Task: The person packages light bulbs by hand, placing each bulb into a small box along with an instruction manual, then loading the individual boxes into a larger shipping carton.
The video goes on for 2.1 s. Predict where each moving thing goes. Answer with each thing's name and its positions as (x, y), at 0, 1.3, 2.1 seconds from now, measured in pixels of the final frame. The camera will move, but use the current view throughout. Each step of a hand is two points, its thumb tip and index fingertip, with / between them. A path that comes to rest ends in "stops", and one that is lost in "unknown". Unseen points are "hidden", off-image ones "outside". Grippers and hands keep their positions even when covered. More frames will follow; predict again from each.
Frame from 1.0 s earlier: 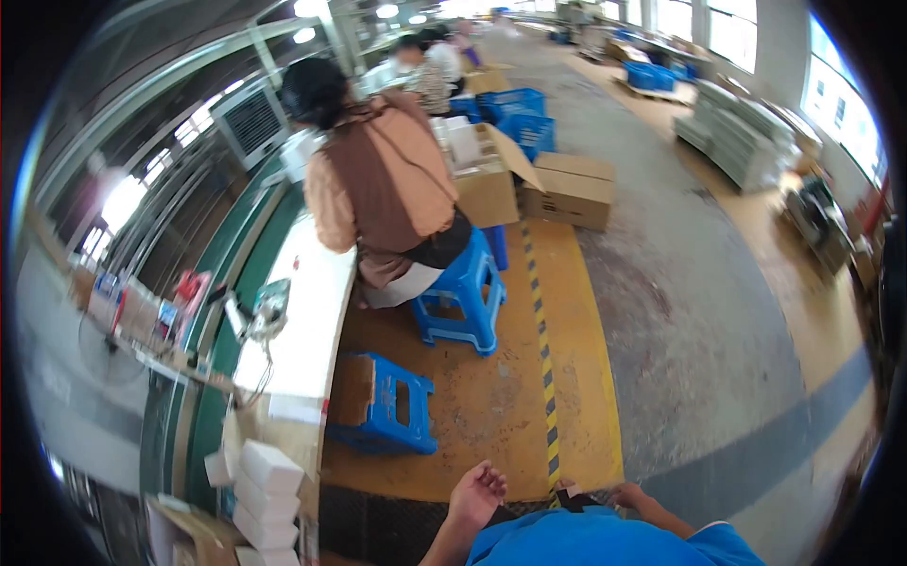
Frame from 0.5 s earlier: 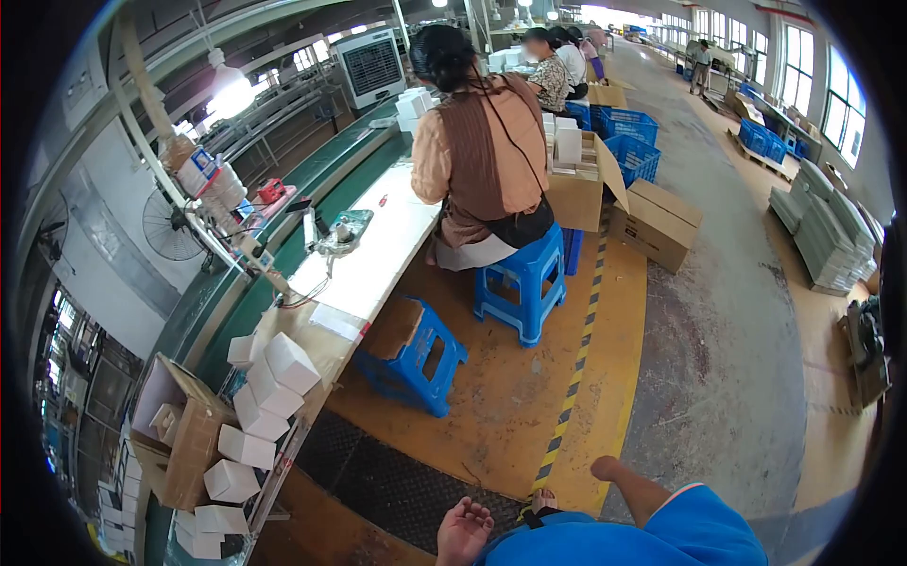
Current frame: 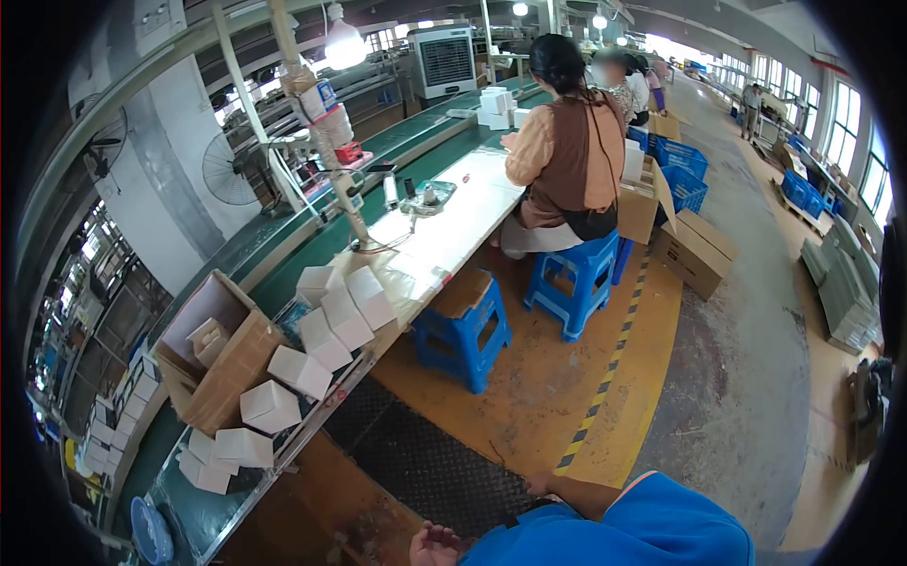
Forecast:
left hand: (428, 527)/(434, 522) (436, 542)/(437, 534) outside
right hand: (527, 494)/(526, 491) (532, 463)/(532, 466) (497, 475)/(504, 475)

